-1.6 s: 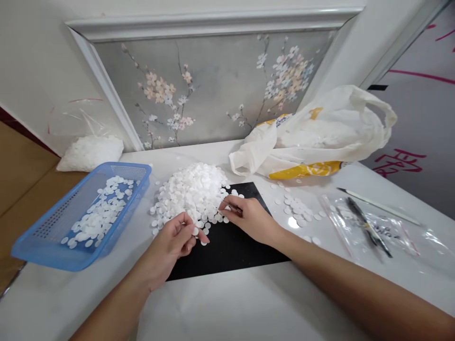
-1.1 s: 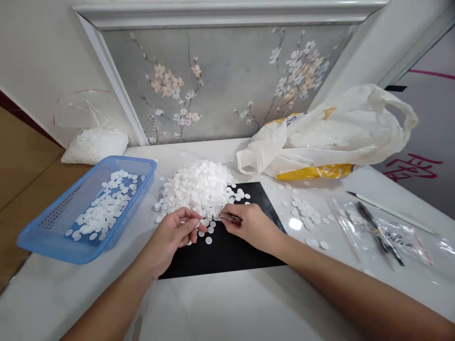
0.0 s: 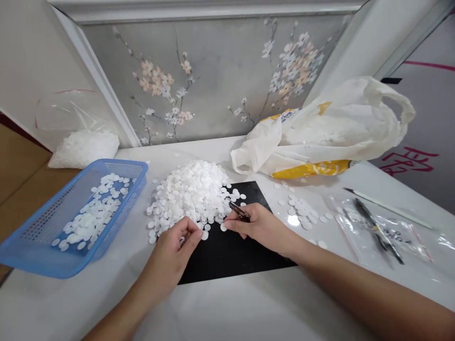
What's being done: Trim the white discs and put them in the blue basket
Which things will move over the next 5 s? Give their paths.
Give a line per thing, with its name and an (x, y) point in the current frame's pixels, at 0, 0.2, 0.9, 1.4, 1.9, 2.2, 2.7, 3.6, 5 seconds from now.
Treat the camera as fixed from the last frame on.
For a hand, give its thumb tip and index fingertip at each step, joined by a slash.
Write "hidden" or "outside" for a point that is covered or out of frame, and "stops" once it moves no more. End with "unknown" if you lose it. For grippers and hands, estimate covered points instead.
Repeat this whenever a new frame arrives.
metal thread snips: (240, 211) (238, 213) (238, 232) (235, 220) (238, 217) (238, 219) (229, 228) (207, 233) (211, 229)
small white disc: (223, 227) (221, 231) (212, 235) (214, 240) (215, 235) (217, 235) hidden hidden hidden
left hand: (201, 229)/(196, 243) (202, 227)/(197, 242) (210, 230)/(215, 246) (210, 234)/(214, 241) (208, 232)/(210, 233) (203, 229)/(207, 229) (170, 212)/(174, 225) (176, 247)/(175, 252) (184, 249)/(184, 254)
right hand: (223, 224)/(228, 230) (220, 232)/(226, 233) (213, 240)/(216, 244) (214, 231)/(219, 235) (217, 233)/(221, 235) (216, 236)/(215, 232) (215, 237)/(218, 243) (200, 238)/(201, 244) (205, 236)/(206, 238)

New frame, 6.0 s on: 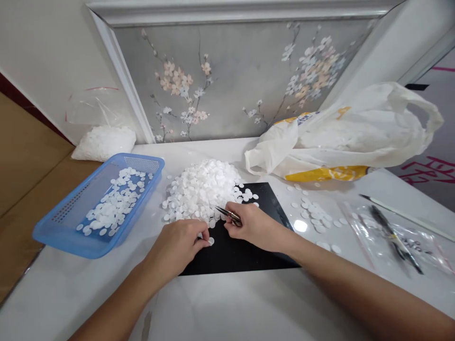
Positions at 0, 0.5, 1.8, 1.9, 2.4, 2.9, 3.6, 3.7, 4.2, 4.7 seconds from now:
metal thread snips: (230, 216) (210, 240) (227, 227) (228, 227) (231, 216) (233, 210) (225, 219) (230, 215) (232, 215) (237, 222)
left hand: (207, 241)/(205, 246) (191, 212)/(188, 208) (195, 216)/(199, 224) (195, 219)/(195, 229) (197, 230)/(197, 237) (208, 229)/(201, 238) (207, 225)/(198, 228) (210, 226)/(203, 228) (209, 221)/(212, 229) (214, 229)/(213, 234)
right hand: (230, 227)/(232, 224) (212, 243)/(214, 247) (217, 233)/(222, 237) (219, 237)/(223, 240) (224, 228)/(228, 233) (228, 226)/(227, 224) (223, 232)/(224, 230) (224, 232)/(225, 227) (221, 213)/(222, 230) (221, 212)/(223, 229)

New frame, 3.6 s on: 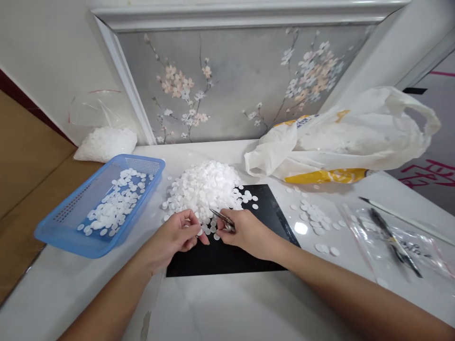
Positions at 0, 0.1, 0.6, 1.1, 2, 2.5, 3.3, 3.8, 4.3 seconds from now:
metal thread snips: (225, 220) (229, 216) (231, 216) (236, 223) (236, 218) (233, 216) (233, 211) (229, 215) (114, 176)
small white disc: (200, 232) (203, 234) (209, 234) (209, 235) (209, 225) (213, 228) hidden hidden hidden
left hand: (207, 226)/(197, 229) (209, 227)/(202, 229) (209, 222)/(211, 230) (214, 230)/(212, 235) (212, 219)/(207, 231) (217, 225)/(212, 234) (218, 229)/(211, 235) (218, 228)/(212, 236) (97, 193)/(92, 203)
right hand: (222, 233)/(224, 231) (223, 233)/(224, 228) (220, 214)/(222, 231) (220, 213)/(222, 230) (218, 222)/(221, 228) (217, 224)/(224, 229) (218, 217)/(223, 222) (215, 230)/(223, 231) (105, 186)/(108, 190)

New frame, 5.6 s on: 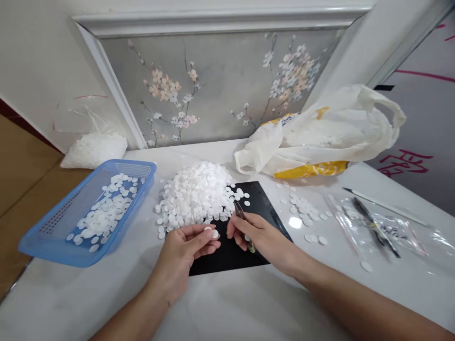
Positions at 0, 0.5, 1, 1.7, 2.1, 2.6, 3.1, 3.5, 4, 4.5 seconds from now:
metal thread snips: (243, 224) (198, 225) (198, 220) (213, 272) (235, 222) (238, 222) (218, 227) (218, 232) stops
small white disc: (215, 235) hidden hidden (197, 237) (209, 237) (215, 238) (207, 230) (211, 235) stops
left hand: (216, 229)/(213, 229) (204, 227)/(203, 240) (198, 233)/(198, 232) (196, 228)/(199, 231) (211, 229)/(209, 234) (219, 236)/(216, 237) (211, 228)/(213, 230) (214, 231)/(217, 234) (215, 232)/(218, 236) (215, 233)/(219, 237)
right hand: (228, 214)/(230, 236) (183, 208)/(188, 247) (182, 214)/(180, 226) (205, 266)/(190, 259) (217, 227)/(221, 232) (216, 230)/(225, 233) (229, 232)/(213, 213) (228, 235)/(212, 220) (228, 236)/(212, 223) (229, 236)/(212, 224)

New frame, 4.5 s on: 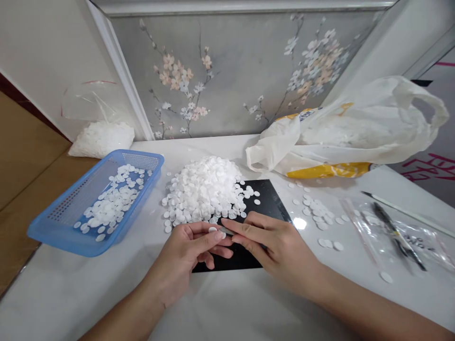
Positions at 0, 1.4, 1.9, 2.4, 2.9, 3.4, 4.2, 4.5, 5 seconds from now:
metal thread snips: (229, 233) (228, 233) (231, 236) (250, 229) (253, 213) (245, 212) (228, 232) stops
small white disc: (222, 234) (222, 235) (222, 236) (231, 248) (234, 231) hidden hidden hidden hidden
small white disc: (213, 229) (212, 230) (213, 231) (222, 241) (210, 247) (222, 234) stops
left hand: (227, 230)/(230, 235) (226, 231)/(229, 235) (228, 232)/(229, 237) (236, 247)/(238, 249) (219, 237)/(226, 244) (228, 232)/(221, 239) (225, 227)/(224, 235) (227, 229)/(226, 239) (227, 230)/(226, 235)
right hand: (241, 234)/(223, 220) (239, 235)/(222, 222) (240, 234)/(223, 224) (234, 233)/(230, 233) (234, 223)/(238, 233) (245, 209)/(233, 221) (238, 236)/(223, 221) stops

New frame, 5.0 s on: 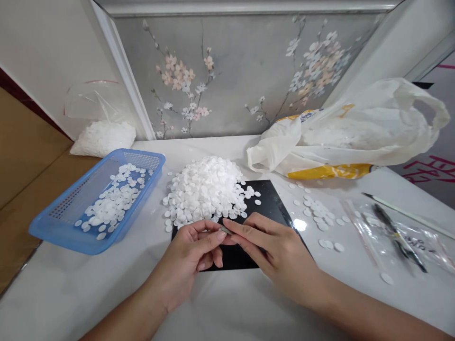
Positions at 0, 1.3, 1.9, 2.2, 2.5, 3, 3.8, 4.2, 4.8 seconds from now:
metal thread snips: (228, 231) (229, 237) (231, 239) (263, 191) (280, 186) (246, 225) (260, 228) (269, 230) (256, 227)
small white disc: hidden hidden hidden hidden hidden (220, 230) (230, 226) (241, 234) (229, 230)
left hand: (228, 229)/(226, 234) (227, 234)/(229, 241) (228, 234)/(230, 240) (219, 220)/(219, 231) (187, 209)/(189, 203) (215, 229)/(217, 231) (223, 225)/(227, 228) (245, 231)/(240, 232) (235, 228)/(232, 232)
right hand: (240, 237)/(224, 220) (241, 238)/(224, 226) (240, 235)/(224, 226) (270, 197)/(254, 181) (270, 192)/(263, 169) (241, 225)/(230, 217) (244, 226)/(238, 230) (245, 233)/(249, 241) (257, 223)/(241, 201)

